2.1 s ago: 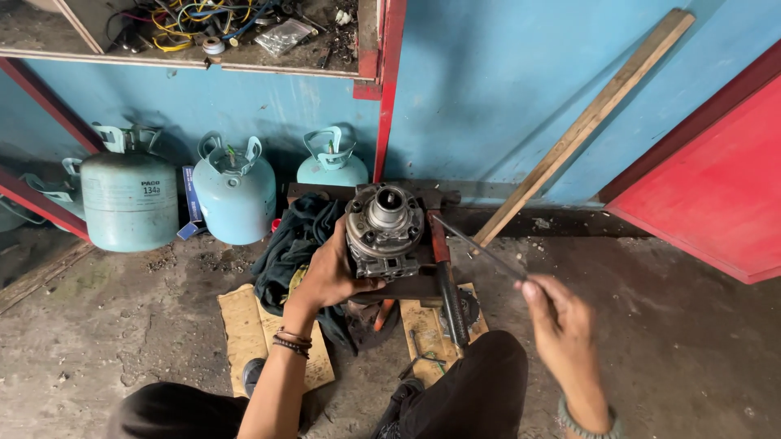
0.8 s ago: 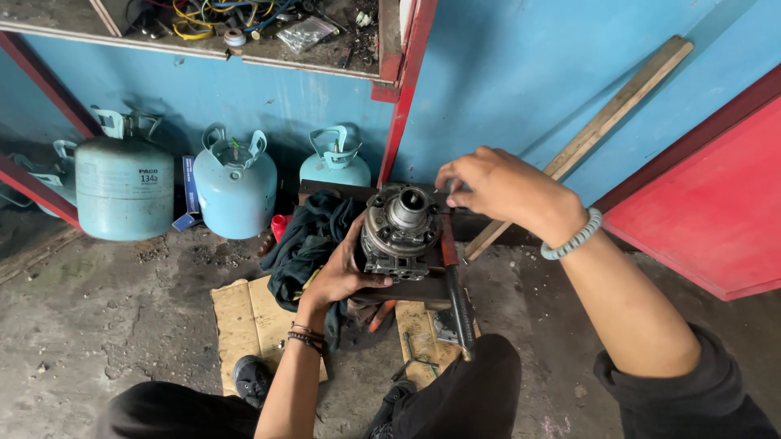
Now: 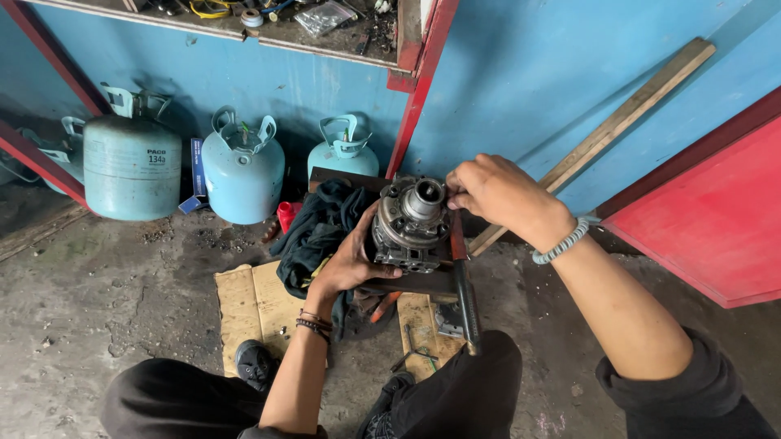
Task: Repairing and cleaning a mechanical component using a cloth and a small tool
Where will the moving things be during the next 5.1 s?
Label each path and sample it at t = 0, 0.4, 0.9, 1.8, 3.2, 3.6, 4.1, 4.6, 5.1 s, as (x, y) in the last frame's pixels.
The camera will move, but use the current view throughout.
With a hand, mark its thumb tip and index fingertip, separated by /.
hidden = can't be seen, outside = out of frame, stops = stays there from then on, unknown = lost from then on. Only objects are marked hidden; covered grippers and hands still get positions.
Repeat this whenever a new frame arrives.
dark cloth rag: (317, 238) (317, 238) (335, 232) (328, 245) (394, 274) (388, 273) (383, 276) (397, 273) (392, 272)
left hand: (406, 280)/(391, 200) (372, 235)/(366, 192) (352, 244)/(318, 205) (292, 245)/(308, 259) (391, 296)/(382, 251) (399, 295)/(397, 241) (395, 286)/(390, 245) (408, 285)/(401, 242) (403, 282)/(394, 240)
right hand: (452, 206)/(460, 189) (476, 179)/(483, 191) (472, 313)/(469, 305) (361, 326)/(373, 280) (445, 253)/(477, 229) (423, 259)/(433, 247) (407, 265)/(415, 247) (423, 255)/(447, 250) (402, 257)/(411, 243)

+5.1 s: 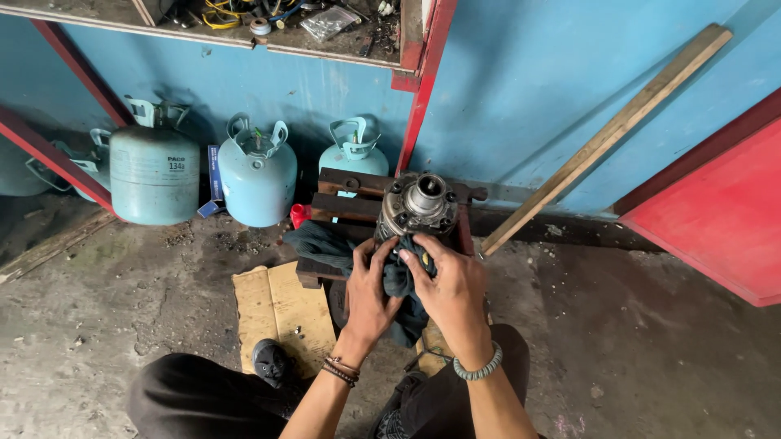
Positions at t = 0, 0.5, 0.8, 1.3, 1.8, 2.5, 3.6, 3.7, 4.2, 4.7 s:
dark cloth rag: (397, 271) (398, 277) (395, 277) (377, 287) (344, 231) (341, 237) (345, 238) (345, 238) (351, 234) (346, 240)
left hand: (406, 281)/(396, 239) (386, 287)/(388, 256) (399, 282)/(380, 288) (381, 300)/(366, 265) (324, 248)/(319, 203) (319, 252)/(318, 222) (325, 228)/(326, 222) (326, 231)/(326, 224) (334, 221)/(329, 208) (332, 222)/(319, 201)
right hand: (403, 255)/(412, 242) (430, 253)/(446, 247) (422, 262)/(440, 251) (382, 315)/(403, 280) (328, 285)/(336, 238) (336, 282)/(341, 247) (336, 290)/(344, 242) (334, 291)/(344, 242) (333, 294)/(346, 243) (349, 313)/(353, 270)

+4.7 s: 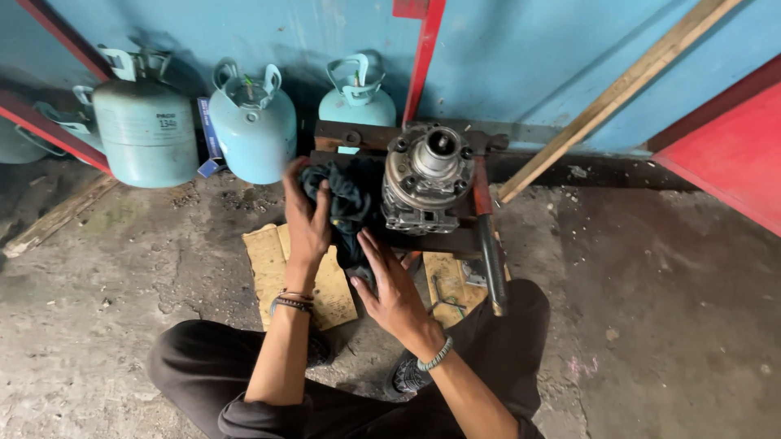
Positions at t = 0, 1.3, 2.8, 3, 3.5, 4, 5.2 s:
dark cloth rag: (343, 201) (323, 189) stops
left hand: (325, 182)/(309, 159) (338, 203)/(324, 162) (434, 290)/(432, 290) (446, 300)/(443, 297) (439, 293)/(440, 286) (435, 317)/(441, 309) (453, 300)/(452, 296)
right hand: (353, 278)/(353, 233) (400, 345)/(395, 327) (457, 309)/(459, 304) (465, 312)/(467, 321) (467, 315)/(465, 311) (453, 330)/(452, 323) (466, 315)/(467, 318)

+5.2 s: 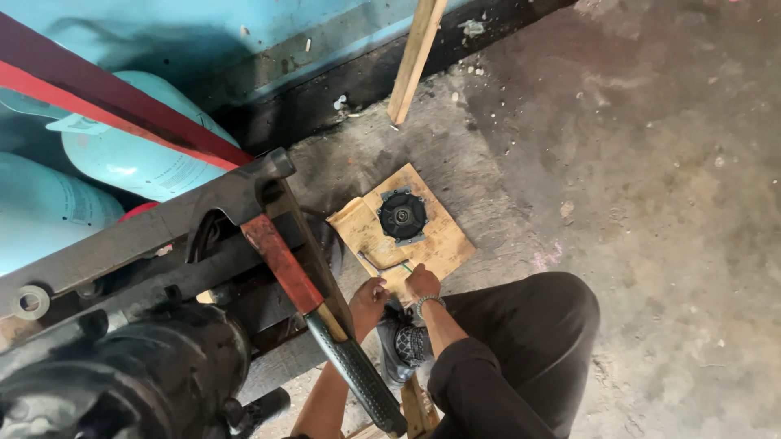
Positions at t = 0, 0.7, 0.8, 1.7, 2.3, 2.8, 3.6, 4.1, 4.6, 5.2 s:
green hex key: (406, 266) (419, 210) (417, 211) outside outside outside outside outside outside outside
left hand: (385, 290)/(384, 283) (350, 334)/(349, 338) (334, 351)/(323, 358) unknown
right hand: (414, 277)/(417, 276) (430, 232)/(422, 232) (427, 240)/(417, 231) unknown

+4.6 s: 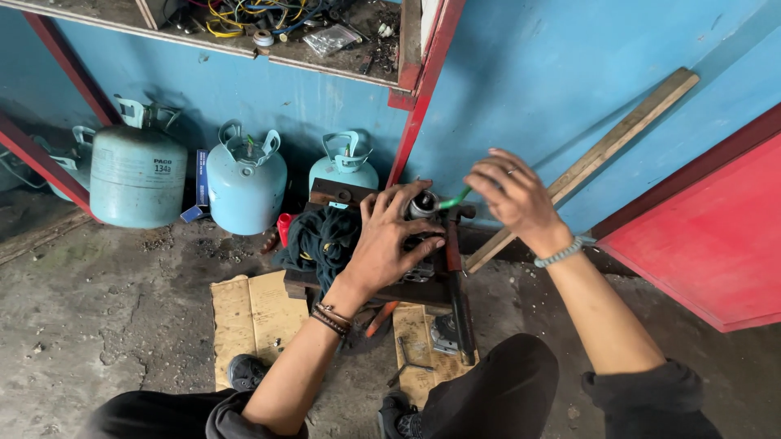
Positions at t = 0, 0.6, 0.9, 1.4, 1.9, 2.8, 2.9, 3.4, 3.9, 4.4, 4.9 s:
green hex key: (453, 202) (467, 234) (467, 235) (464, 237) (451, 219) (473, 225) (469, 223) (461, 222) (459, 220) (456, 220) (464, 226)
right hand: (474, 182)/(465, 171) (485, 250)/(475, 250) (484, 250)/(477, 251) (480, 257)/(474, 245) (468, 200)/(454, 192) (493, 220)/(484, 222) (487, 218)/(478, 219) (478, 212)/(471, 215) (472, 209)/(468, 213) (468, 209)/(465, 210) (481, 225)/(477, 225)

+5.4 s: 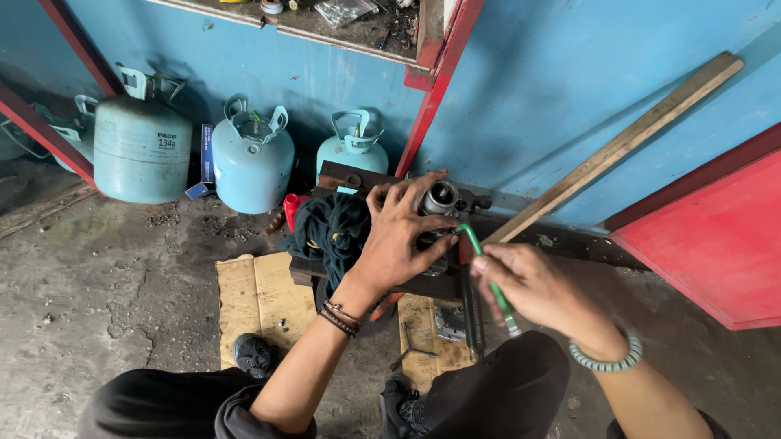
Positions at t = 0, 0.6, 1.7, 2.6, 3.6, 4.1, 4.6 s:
green hex key: (484, 266) (476, 258) (475, 219) (465, 218) (464, 274) (481, 224) (476, 228)
right hand: (480, 260)/(473, 264) (479, 250)/(455, 261) (492, 210)/(487, 216) (473, 208)/(470, 203) (458, 248)/(448, 272) (505, 231)/(494, 227) (493, 219)/(484, 224)

